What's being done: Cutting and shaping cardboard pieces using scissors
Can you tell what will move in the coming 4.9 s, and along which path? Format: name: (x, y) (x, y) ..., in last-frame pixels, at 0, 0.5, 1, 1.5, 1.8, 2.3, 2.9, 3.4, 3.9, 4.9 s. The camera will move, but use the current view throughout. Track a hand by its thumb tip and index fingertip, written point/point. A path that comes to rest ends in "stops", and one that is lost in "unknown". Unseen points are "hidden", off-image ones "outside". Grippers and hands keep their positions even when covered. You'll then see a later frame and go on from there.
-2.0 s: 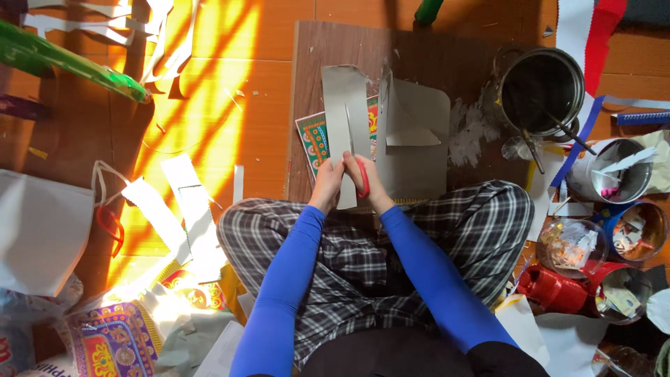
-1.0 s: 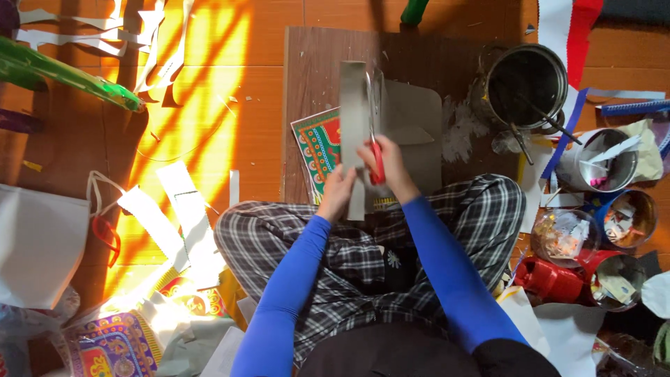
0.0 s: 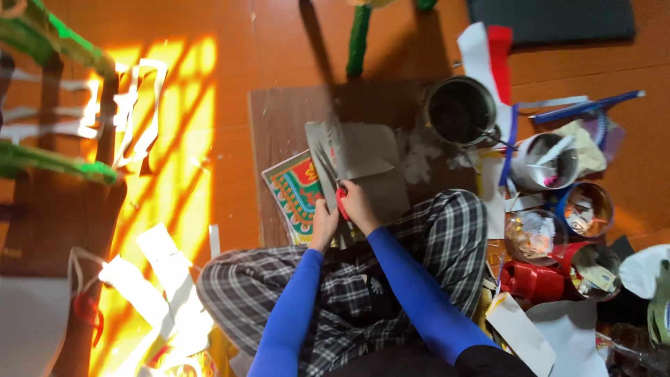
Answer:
red-handled scissors: (337, 186) (338, 200) (351, 198) (359, 184) (380, 184) (361, 214) (364, 208) (370, 208) (366, 219) (363, 254)
grey cardboard strip: (325, 173) (279, 176) (293, 178) (248, 173) (274, 199) (272, 216) (277, 230) (270, 218) (266, 150) (296, 166)
left hand: (340, 206)/(331, 202) (306, 179)/(300, 168) (297, 175)/(298, 165) (320, 182)/(315, 168) (335, 191)/(326, 175) (331, 185)/(312, 168) (343, 191)/(333, 179) (347, 195)/(330, 181) (338, 191)/(321, 173) (295, 169)/(298, 160)
right hand: (341, 197)/(339, 182) (322, 216)/(326, 197) (329, 220)/(335, 198) (337, 205)/(345, 184) (360, 198)/(365, 181) (356, 218)/(347, 211) (353, 212)/(350, 210) (361, 218)/(357, 214) (363, 236)/(357, 235) (360, 265)/(360, 262)

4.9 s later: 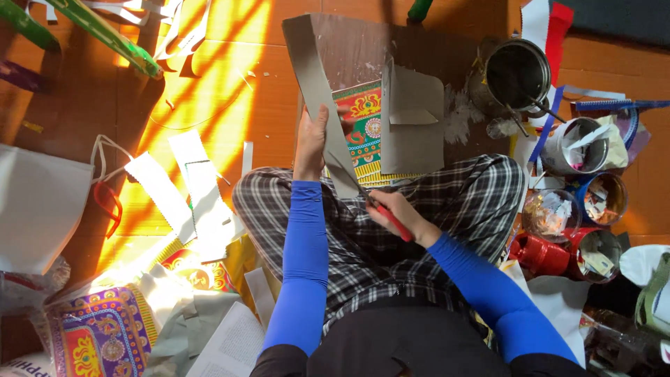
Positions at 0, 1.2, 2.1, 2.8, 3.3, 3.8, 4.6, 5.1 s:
red-handled scissors: (372, 201) (362, 182) (347, 137) (334, 111) (336, 102) (386, 126) (383, 140) (377, 138)
grey cardboard strip: (319, 103) (326, 101) (332, 90) (327, 97) (326, 104) (266, 80) (239, 115) (239, 115)
tapered cardboard offcut: hidden hidden hidden hidden hidden (338, 95) (334, 101) (342, 79)
left hand: (319, 104)/(321, 97) (324, 109)/(329, 122) (327, 102)/(328, 119) (322, 102)/(324, 118) (325, 106)/(330, 119) (257, 62)/(261, 72) (339, 128)/(331, 121) (329, 96)/(337, 95)
right hand: (367, 211)/(367, 208) (354, 179)/(349, 189) (337, 135)/(337, 147) (322, 106)/(327, 127) (321, 100)/(325, 119) (373, 126)/(376, 136) (378, 151)/(394, 128) (373, 150)/(385, 128)

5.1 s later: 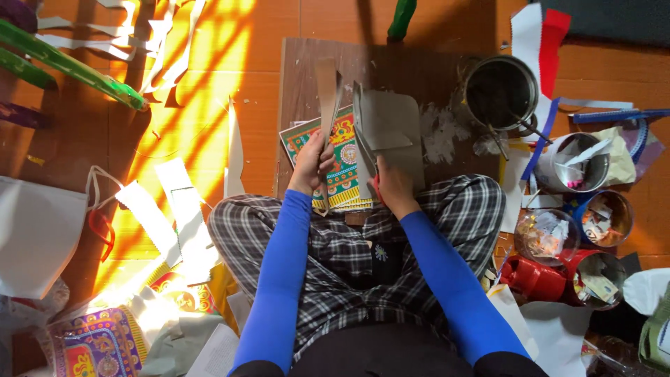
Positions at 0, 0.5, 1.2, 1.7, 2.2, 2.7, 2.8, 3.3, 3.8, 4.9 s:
red-handled scissors: (372, 168) (366, 161) (370, 193) (370, 193) (370, 193) (376, 176) (379, 176) (371, 183) (336, 178) (349, 199)
tapered cardboard offcut: (327, 120) (309, 166) (334, 197) (307, 256) (250, 249) (250, 190) (258, 184) (252, 171) (268, 180) (293, 138)
left hand: (320, 132)/(327, 132) (306, 166)/(306, 175) (320, 213)/(330, 215) (291, 254)/(289, 252) (331, 220)/(323, 197) (306, 163)/(294, 149) (305, 156)/(292, 143) (300, 136)/(292, 129) (323, 148)/(311, 141) (328, 157)/(312, 141)
right hand: (368, 179)/(380, 158) (366, 175)/(376, 151) (348, 202)/(355, 218) (350, 211)/(349, 214) (338, 207)/(336, 207) (381, 186)/(389, 165) (383, 190)/(388, 164) (361, 196)/(363, 184) (326, 182)/(324, 183) (342, 207)/(339, 205)

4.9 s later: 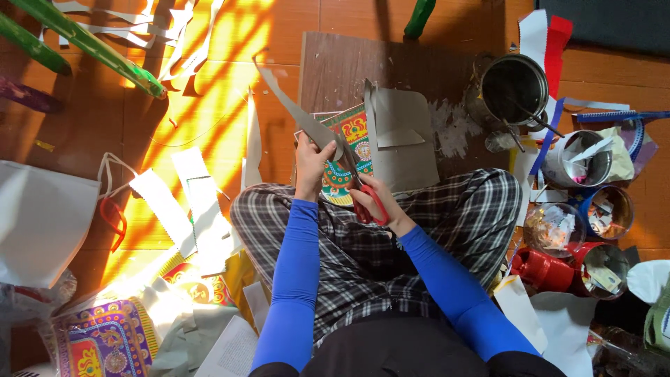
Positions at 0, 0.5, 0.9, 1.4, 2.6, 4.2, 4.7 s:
red-handled scissors: (358, 184) (366, 186) (366, 186) (354, 206) (381, 188) (384, 163) (381, 166)
tapered cardboard offcut: (304, 120) (327, 109) (336, 119) (306, 138) (173, 63) hidden hidden
grey cardboard sheet: (403, 140) (403, 140) (403, 140) (403, 140) (403, 140) (403, 140) (379, 140)
left hand: (336, 143)/(319, 127) (346, 161)/(342, 137) (352, 171)/(350, 150) (290, 120)/(311, 129) (212, 77)/(197, 73) unknown
right hand: (351, 193)/(349, 191) (359, 193)/(359, 199) (360, 191)/(356, 189) (340, 212)/(341, 206) (374, 190)/(374, 195) (374, 172)/(386, 172) (372, 174)/(383, 172)

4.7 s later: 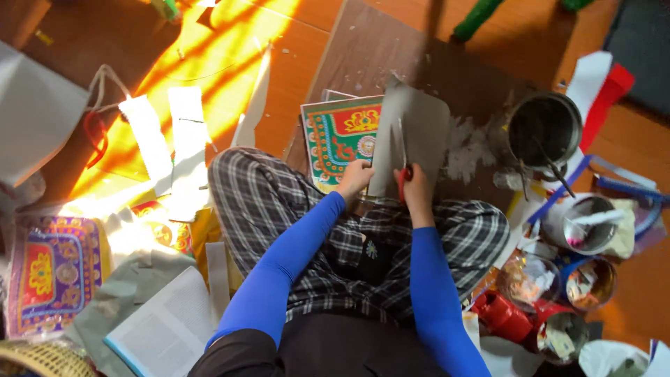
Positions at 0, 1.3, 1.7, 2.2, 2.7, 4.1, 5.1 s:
red-handled scissors: (404, 165) (373, 178) (374, 175) (372, 179) (376, 170) (382, 182) (364, 216)
grey cardboard sheet: (410, 141) (383, 85) (386, 89) (385, 96) (392, 116) (409, 149) (409, 149)
wide grey cardboard strip: hidden hidden hidden hidden hidden (307, 128) (260, 159)
left hand: (378, 170)/(374, 170) (351, 137)/(348, 125) (355, 138)/(351, 125) (356, 143)/(351, 132) (360, 160)/(348, 125) (331, 160)/(325, 145) (346, 171)/(326, 156)
right hand: (392, 171)/(404, 172) (365, 180)/(361, 183) (366, 177)/(363, 181) (365, 178)/(363, 185) (373, 163)/(363, 182) (385, 185)/(363, 178) (366, 239)/(342, 214)

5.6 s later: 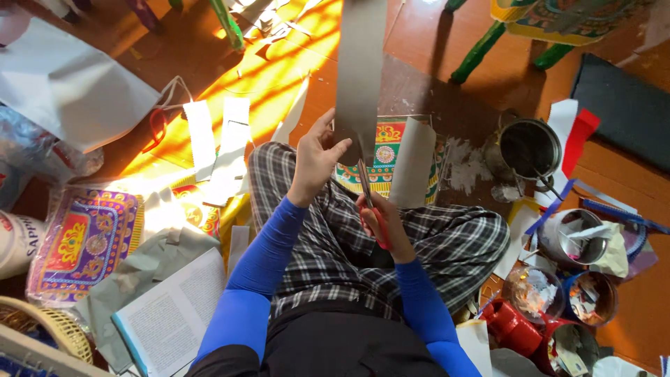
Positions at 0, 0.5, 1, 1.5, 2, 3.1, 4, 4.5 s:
red-handled scissors: (368, 199) (367, 199) (358, 208) (363, 207) (373, 193) (382, 171) (378, 171) (387, 170)
wide grey cardboard strip: (359, 79) (369, 97) (353, 108) (362, 116) (375, 143) (379, 164) (336, 145) (283, 124)
left hand: (353, 143)/(337, 106) (354, 158)/(347, 124) (347, 109)/(354, 98) (352, 115)/(359, 116) (371, 138)/(368, 155) (377, 160)/(367, 176) (339, 146)/(344, 137) (289, 125)/(286, 114)
right hand: (362, 207)/(357, 204) (359, 208)/(357, 204) (359, 209)/(340, 210) (358, 204)/(352, 209) (370, 193)/(359, 200) (380, 167)/(375, 184) (380, 166)/(370, 176) (389, 166)/(378, 173)

